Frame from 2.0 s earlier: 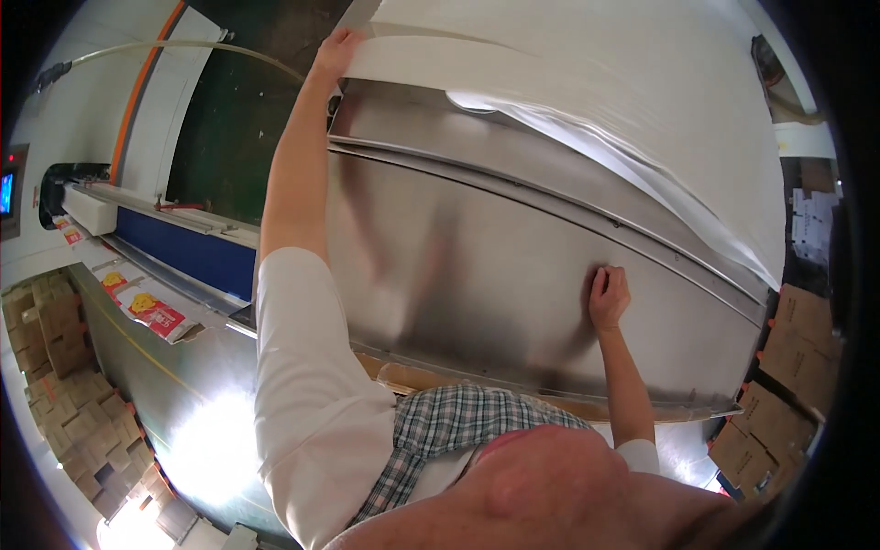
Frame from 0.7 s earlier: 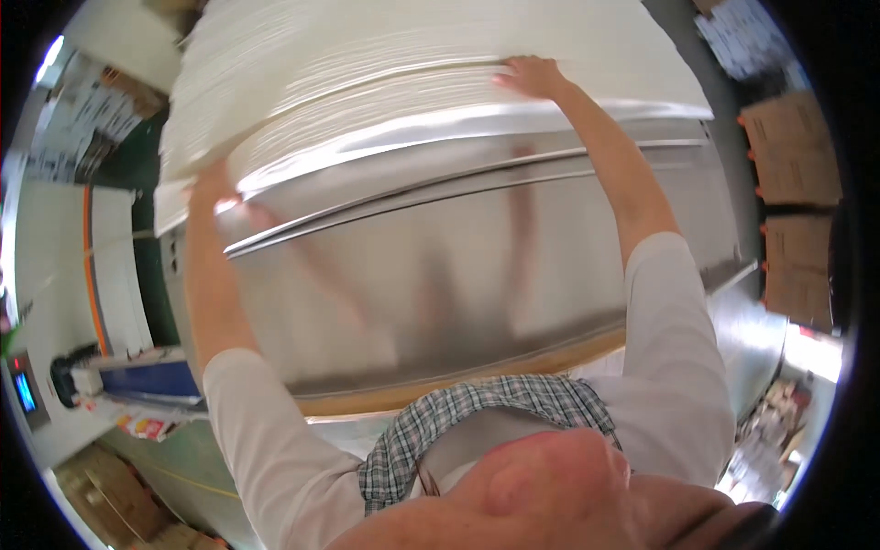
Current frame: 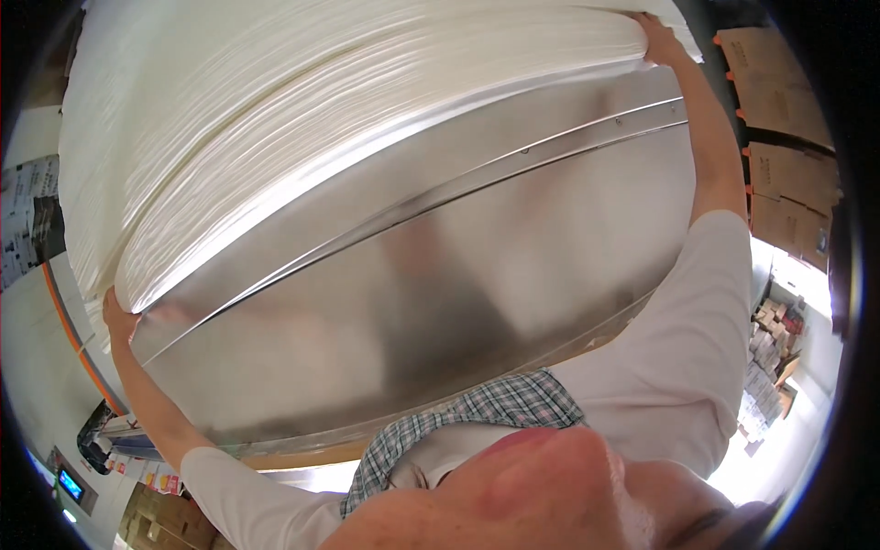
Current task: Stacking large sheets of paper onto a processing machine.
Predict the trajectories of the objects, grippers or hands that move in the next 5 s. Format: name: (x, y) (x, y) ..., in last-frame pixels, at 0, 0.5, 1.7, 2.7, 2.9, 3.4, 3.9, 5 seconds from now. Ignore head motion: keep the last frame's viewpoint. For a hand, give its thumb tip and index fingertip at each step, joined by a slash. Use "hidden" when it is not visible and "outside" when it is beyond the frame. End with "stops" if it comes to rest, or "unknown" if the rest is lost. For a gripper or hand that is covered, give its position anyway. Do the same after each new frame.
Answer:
long stack of white paper sheets: (351, 110) (372, 106) (413, 265) (362, 294) (328, 310) (285, 283) (286, 281) (365, 267)
left hand: (139, 313)/(115, 282) (117, 299)/(92, 290) (188, 384)/(174, 352) (373, 336)/(360, 313) (361, 349)/(342, 324) (158, 365)/(143, 359) (131, 343)/(130, 330) (181, 354)/(183, 353)
right hand: (650, 57)/(629, 16) (680, 54)/(682, 27) (691, 141)/(673, 120) (458, 197)/(456, 169) (354, 281)/(348, 255) (299, 326)/(284, 331) (237, 358)/(210, 368) (330, 340)/(304, 336)

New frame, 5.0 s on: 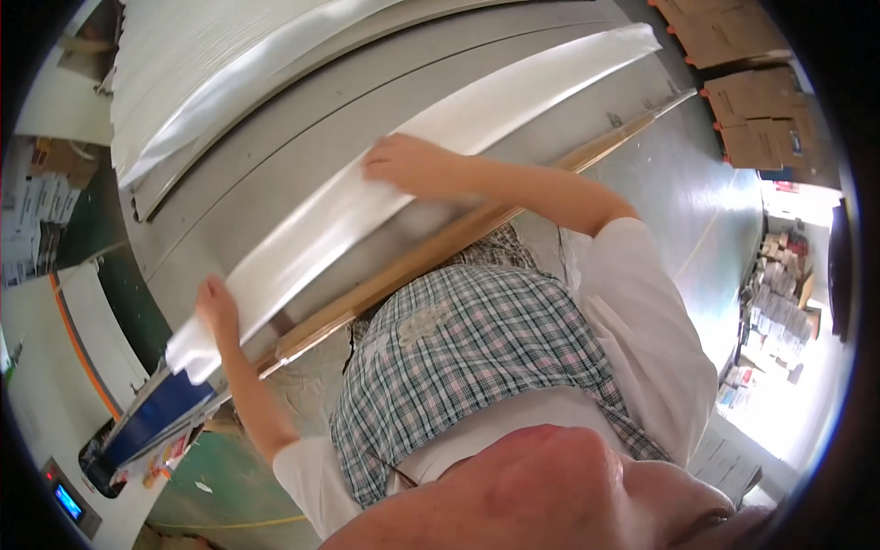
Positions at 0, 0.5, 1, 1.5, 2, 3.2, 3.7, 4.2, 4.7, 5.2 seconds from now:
long stack of white paper sheets: (406, 158) (429, 139) (459, 111) (435, 128) (398, 201) (221, 349) (88, 425) stops
left hand: (209, 281)/(211, 286) (235, 266)/(227, 269) (276, 224)/(261, 234) (278, 221)/(260, 232) (267, 293)/(242, 290) (329, 278)/(312, 275) (253, 271)/(242, 260) (133, 188)/(142, 188) (130, 225)/(130, 229) (110, 190)/(118, 184)
right hand: (394, 181)/(371, 175) (581, 43)/(575, 33) (622, 41)/(619, 35) (575, 23)/(578, 19) (565, 74)/(549, 71) (325, 240)/(327, 233) (346, 123)/(349, 120) (351, 131)/(354, 130) stops

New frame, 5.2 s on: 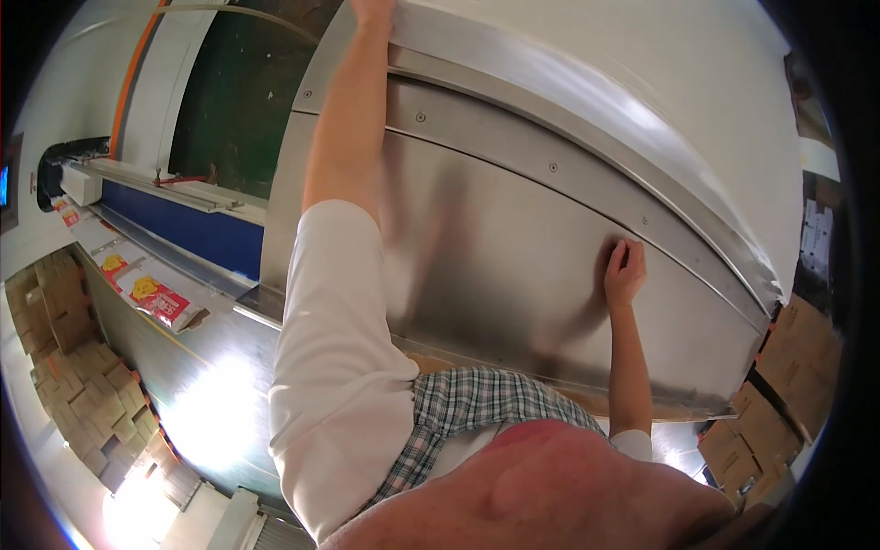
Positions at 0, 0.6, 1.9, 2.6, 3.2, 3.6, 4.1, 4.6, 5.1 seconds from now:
long stack of white paper sheets: hidden (607, 98) (705, 173) (707, 193) (696, 307) (632, 370) (625, 349) (586, 280) (641, 318)
left hand: outside outside (446, 63)/(462, 7) (389, 61)/(415, 18) (364, 136)/(388, 83) (359, 286)/(368, 256) (327, 268)/(349, 220) (542, 270)/(554, 252) (558, 303)/(561, 283)
right hand: (624, 243)/(624, 245) (622, 242)/(622, 243) (751, 256)/(758, 217) (769, 278)/(779, 265) (766, 354)/(779, 345) (723, 388)/(734, 378) (729, 371)/(730, 354) (744, 340)/(749, 326) (677, 339)/(682, 329)

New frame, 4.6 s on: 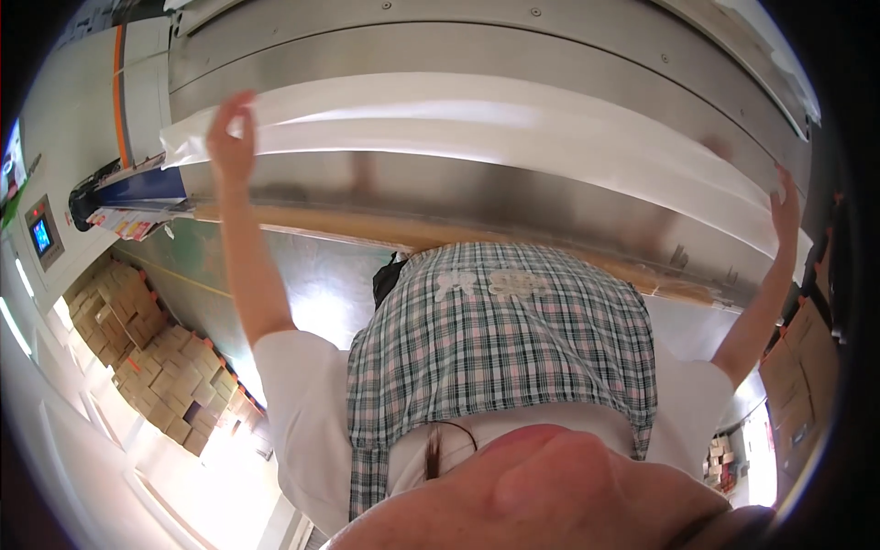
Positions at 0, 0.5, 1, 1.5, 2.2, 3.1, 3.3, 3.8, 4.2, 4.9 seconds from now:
long stack of white paper sheets: (502, 121) (440, 106) (416, 86) (412, 113) (504, 111) (491, 120) (435, 172) (434, 188) (425, 191) (298, 189)
left hand: (250, 114)/(254, 96) (324, 134)/(316, 114) (174, 141)/(164, 139) (286, 77)/(284, 82) (241, 115)/(236, 111) (277, 118)/(266, 112) (244, 152)/(235, 144) unknown
right hand: (770, 186)/(772, 162) (543, 131)/(531, 107) (410, 121)/(392, 112) (415, 132)/(396, 116) (705, 171)/(713, 147) (738, 158)/(734, 143) (687, 209)/(684, 180) (566, 164)/(568, 163) (645, 196)/(638, 204) (563, 186)/(559, 148)

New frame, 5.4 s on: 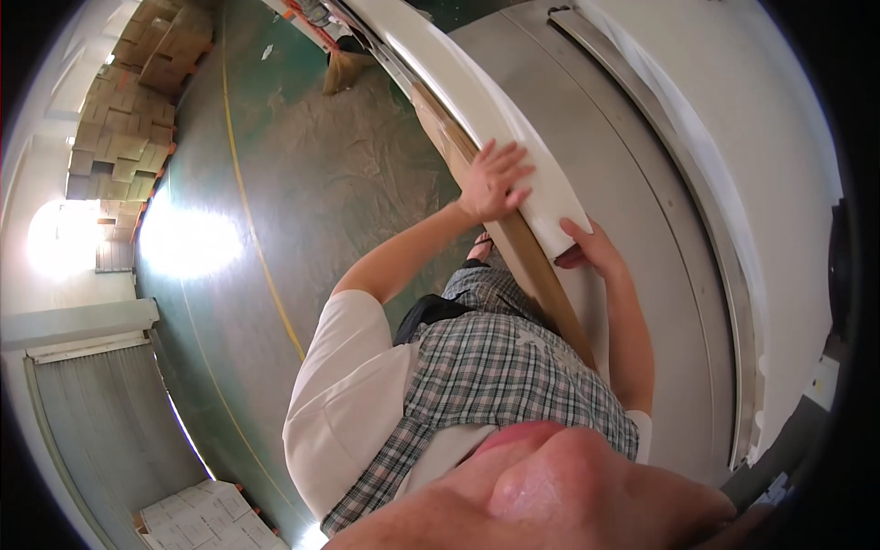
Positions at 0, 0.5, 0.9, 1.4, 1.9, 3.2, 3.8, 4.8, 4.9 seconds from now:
long stack of white paper sheets: (474, 103) (417, 43) outside outside outside outside hidden hidden hidden
long stack of white paper sheets: hidden hidden hidden hidden hidden (692, 119) (710, 156) (760, 285) (760, 286)
left hand: (525, 185)/(530, 164) (485, 157)/(496, 137) (570, 32)/(573, 39) (592, 12)/(600, 18) outside/(585, 3) (662, 76)/(664, 62) (639, 98)/(666, 82) (571, 36)/(601, 25) (574, 35)/(602, 23)
right hand: (566, 220)/(565, 218) (524, 156)/(528, 160) (668, 244)/(682, 242) (665, 252)/(680, 247) (667, 255)/(682, 251) (663, 253)/(676, 247) (668, 86)/(675, 83) (744, 438)/(768, 420) (743, 441)/(762, 426)

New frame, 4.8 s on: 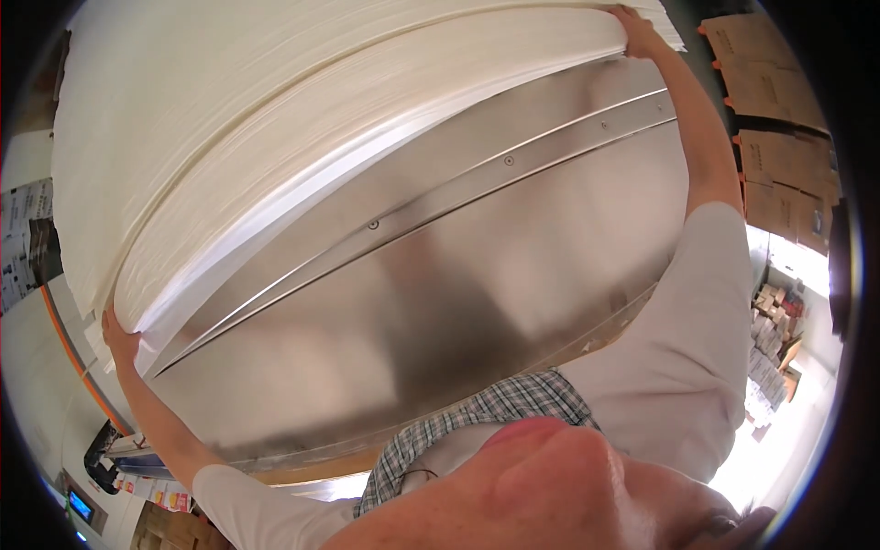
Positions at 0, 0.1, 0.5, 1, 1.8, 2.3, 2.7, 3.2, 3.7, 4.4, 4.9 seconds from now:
long stack of white paper sheets: (351, 110) (355, 107) (341, 145) (452, 411) (425, 376) (421, 345) (417, 343) (335, 342) (292, 363) (281, 378) (344, 339)
left hand: (136, 327)/(112, 294) (133, 328)/(111, 300) (93, 332)/(73, 322) (189, 433)/(166, 427) (203, 424)/(201, 398) (309, 412)/(308, 400) (473, 367)/(474, 352) (216, 408)/(209, 402) (163, 418)/(158, 415) (161, 410)/(157, 408) (180, 404)/(183, 401)
right hand: (628, 57)/(615, 13) (630, 51)/(617, 14) (698, 42)/(701, 12) (705, 189)/(711, 166) (689, 188)/(661, 161) (639, 193)/(629, 168) (532, 306)/(526, 311) (437, 347)/(420, 356) (357, 383)/(338, 393) (336, 393)/(323, 399) (419, 351)/(400, 351)

